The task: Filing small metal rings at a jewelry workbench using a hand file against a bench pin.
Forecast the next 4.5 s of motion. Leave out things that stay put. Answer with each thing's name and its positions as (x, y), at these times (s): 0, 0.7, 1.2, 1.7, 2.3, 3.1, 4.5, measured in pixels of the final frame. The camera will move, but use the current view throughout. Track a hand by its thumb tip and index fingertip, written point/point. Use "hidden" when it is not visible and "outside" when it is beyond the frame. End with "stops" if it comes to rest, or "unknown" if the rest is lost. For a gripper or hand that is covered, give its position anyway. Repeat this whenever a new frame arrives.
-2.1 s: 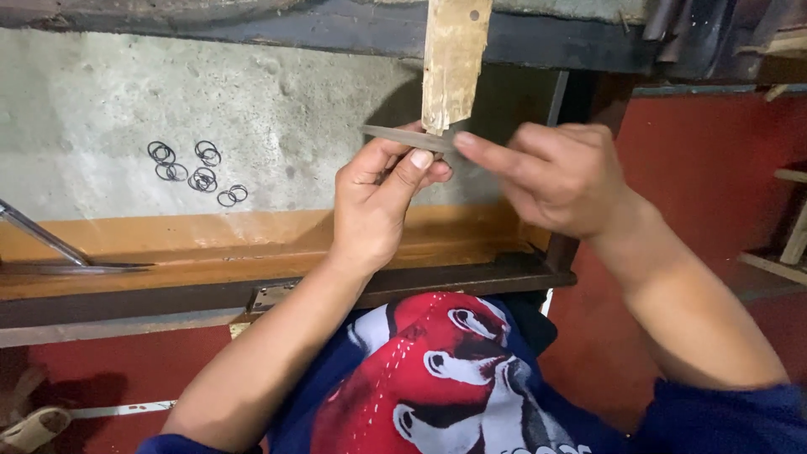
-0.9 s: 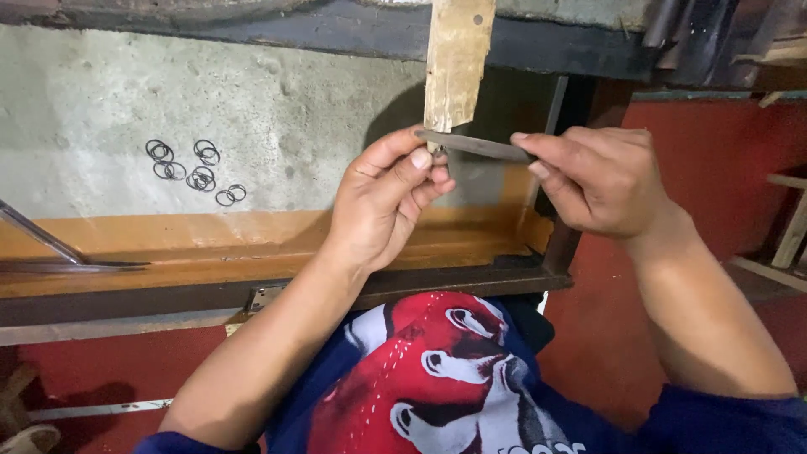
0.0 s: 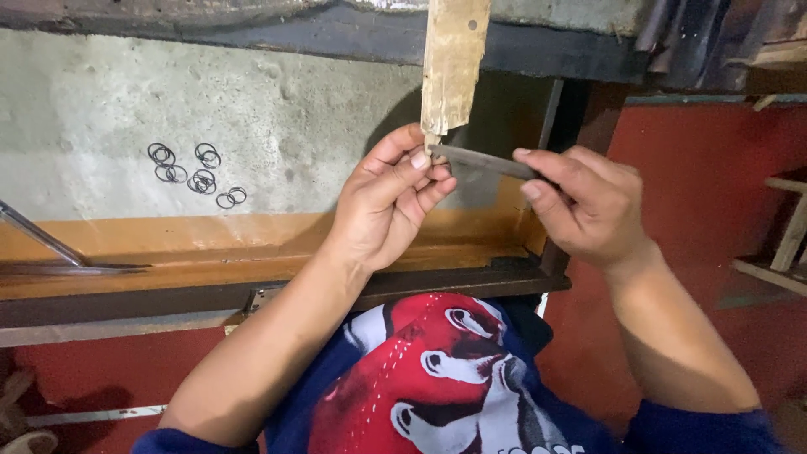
metal hand file: (487, 161) (494, 169) (478, 168) (476, 157) (472, 152) (500, 205) (454, 160)
small linked metal rings: (434, 154) (430, 158) (433, 154) (431, 153) (432, 154) (460, 256) (424, 156)
left hand: (425, 162)/(423, 137) (416, 166)/(421, 136) (420, 162)/(423, 135) (417, 162)/(423, 136) (418, 158)/(424, 133) (455, 274)/(450, 261) (411, 153)/(416, 144)
right hand: (529, 182)/(520, 157) (522, 192)/(513, 173) (513, 191)/(506, 171) (519, 176)/(510, 158) (517, 169)/(507, 153) (475, 242)/(468, 237) (486, 207)/(479, 187)

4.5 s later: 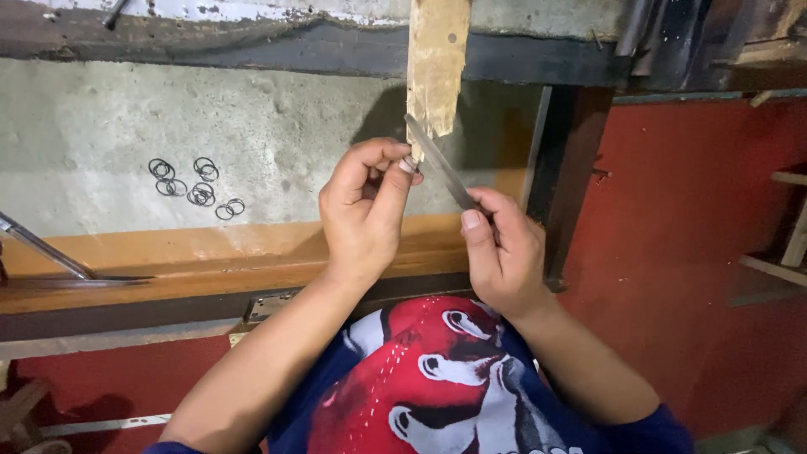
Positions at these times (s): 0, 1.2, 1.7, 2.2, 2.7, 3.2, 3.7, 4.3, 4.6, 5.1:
metal hand file: (443, 165) (441, 166) (438, 166) (464, 182) (452, 179) (447, 171) (433, 160) (439, 165) (418, 148) (439, 166)
right hand: (475, 211)/(468, 191) (481, 200)/(474, 200) (478, 201)/(470, 199) (500, 218)/(489, 191) (494, 224)/(476, 202) (493, 217)/(469, 197) (486, 211)/(460, 189) (491, 214)/(464, 191) (479, 200)/(448, 178) (492, 215)/(465, 194)

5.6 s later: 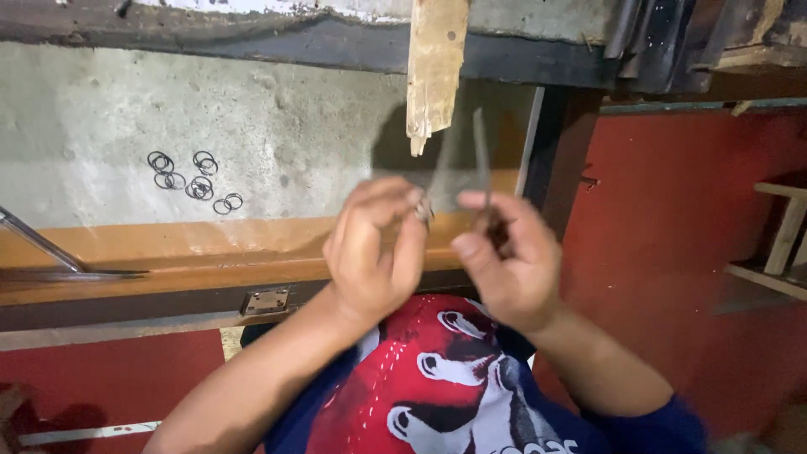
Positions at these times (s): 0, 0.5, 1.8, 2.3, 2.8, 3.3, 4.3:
metal hand file: (483, 164) (513, 228) (459, 186) (453, 184) (448, 179) (443, 172) (433, 162)
small linked metal rings: (425, 211) (447, 272) (412, 167) (414, 167) (410, 164) stops
left hand: (412, 203)/(416, 202) (439, 263)/(436, 259) (408, 173)/(409, 168) (414, 168)/(418, 160) (413, 168)/(413, 159) stops
right hand: (465, 238)/(465, 200) (458, 285)/(469, 268) (480, 240)/(477, 196) (481, 233)/(470, 197) (488, 222)/(471, 199) (488, 208)/(468, 188) (485, 201)/(463, 178)

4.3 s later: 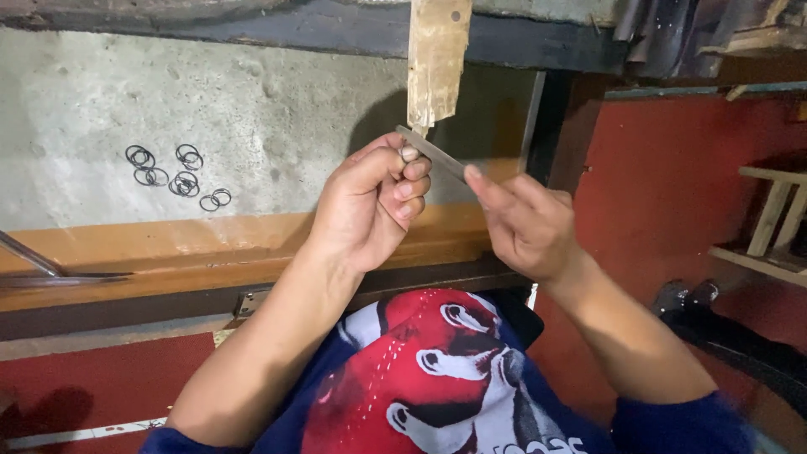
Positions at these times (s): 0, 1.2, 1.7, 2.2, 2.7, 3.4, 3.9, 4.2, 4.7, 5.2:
metal hand file: (435, 153) (397, 124) (398, 125) (425, 127) (469, 167) (501, 212) (486, 244) (476, 191) (449, 139) (414, 129)
small linked metal rings: (409, 153) (409, 152) (408, 151) (409, 152) (445, 238) (470, 291) (466, 288) (453, 259) (415, 150) (418, 154)
left hand: (413, 162)/(409, 150) (413, 164)/(407, 151) (411, 162)/(408, 150) (411, 165)/(407, 150) (446, 236)/(454, 219) (475, 281)/(479, 287) (461, 285)/(467, 272) (446, 252)/(450, 257) (393, 150)/(412, 151) (393, 150)/(409, 160)
right hand: (489, 193)/(467, 169) (466, 170)/(435, 144) (469, 167)/(437, 146) (473, 171)/(449, 145) (465, 246)/(468, 208) (482, 285)/(485, 266) (475, 296)/(476, 276) (467, 264)/(467, 253) (480, 186)/(460, 176) (457, 172)/(447, 161)

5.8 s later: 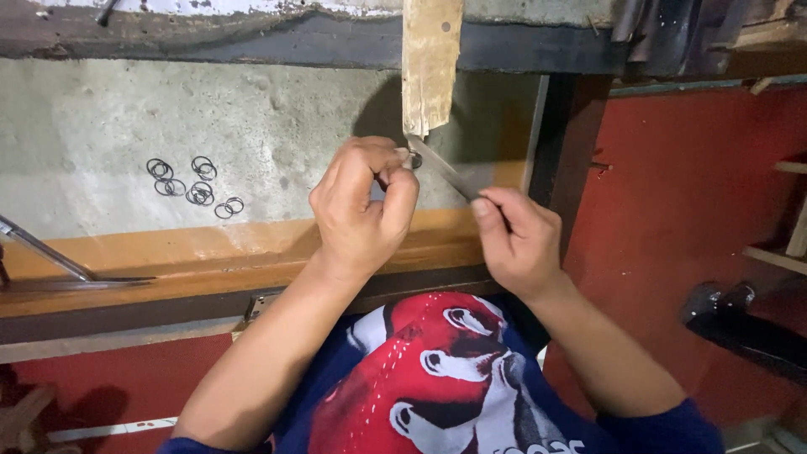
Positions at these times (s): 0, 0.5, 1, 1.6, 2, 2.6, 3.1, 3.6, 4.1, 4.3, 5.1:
metal hand file: (445, 169) (400, 133) (466, 168) (401, 135) (464, 173) (439, 162) (397, 132) (474, 173) (409, 143) (435, 160) (457, 198)
small linked metal rings: (414, 159) (413, 161) (413, 156) (414, 161) (414, 161) (415, 161) (414, 161) (415, 160) (414, 161) (414, 161) (440, 249)
left hand: (388, 158)/(402, 166) (391, 156)/(402, 167) (390, 153)/(404, 161) (395, 155)/(403, 170) (394, 156)/(405, 169) (392, 156)/(402, 169) (392, 156)/(402, 172) (394, 156)/(402, 171) (392, 157)/(400, 172) (395, 155)/(403, 168) (436, 253)/(437, 226)
right hand: (480, 200)/(476, 197) (450, 168)/(442, 168) (504, 198)/(498, 198) (452, 168)/(444, 166) (504, 201)/(499, 201) (484, 191)/(477, 191) (452, 163)/(445, 164) (510, 203)/(506, 201) (461, 171)/(452, 169) (480, 187)/(477, 184) (488, 251)/(487, 227)

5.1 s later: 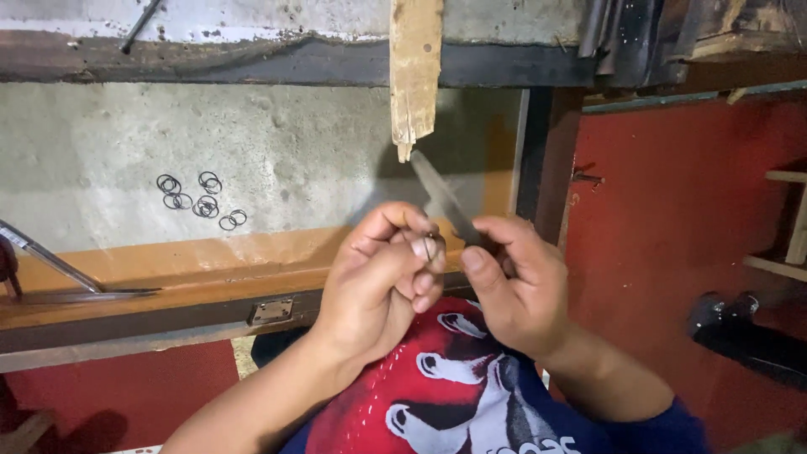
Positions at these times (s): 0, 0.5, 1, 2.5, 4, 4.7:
metal hand file: (445, 199) (446, 224) (525, 275) (446, 231) (448, 179) (454, 177)
small linked metal rings: (430, 245) (440, 262) (461, 287) (437, 264) (403, 160) (403, 165)
left hand: (426, 249)/(427, 225) (434, 261)/(430, 248) (441, 279)/(446, 277) (420, 258)/(438, 251) (402, 170)/(399, 170) (401, 168)/(387, 165)
right hand: (476, 247)/(475, 225) (473, 275)/(469, 249) (467, 311)/(486, 286) (458, 269)/(460, 253) (483, 219)/(465, 185) (491, 196)/(478, 179)

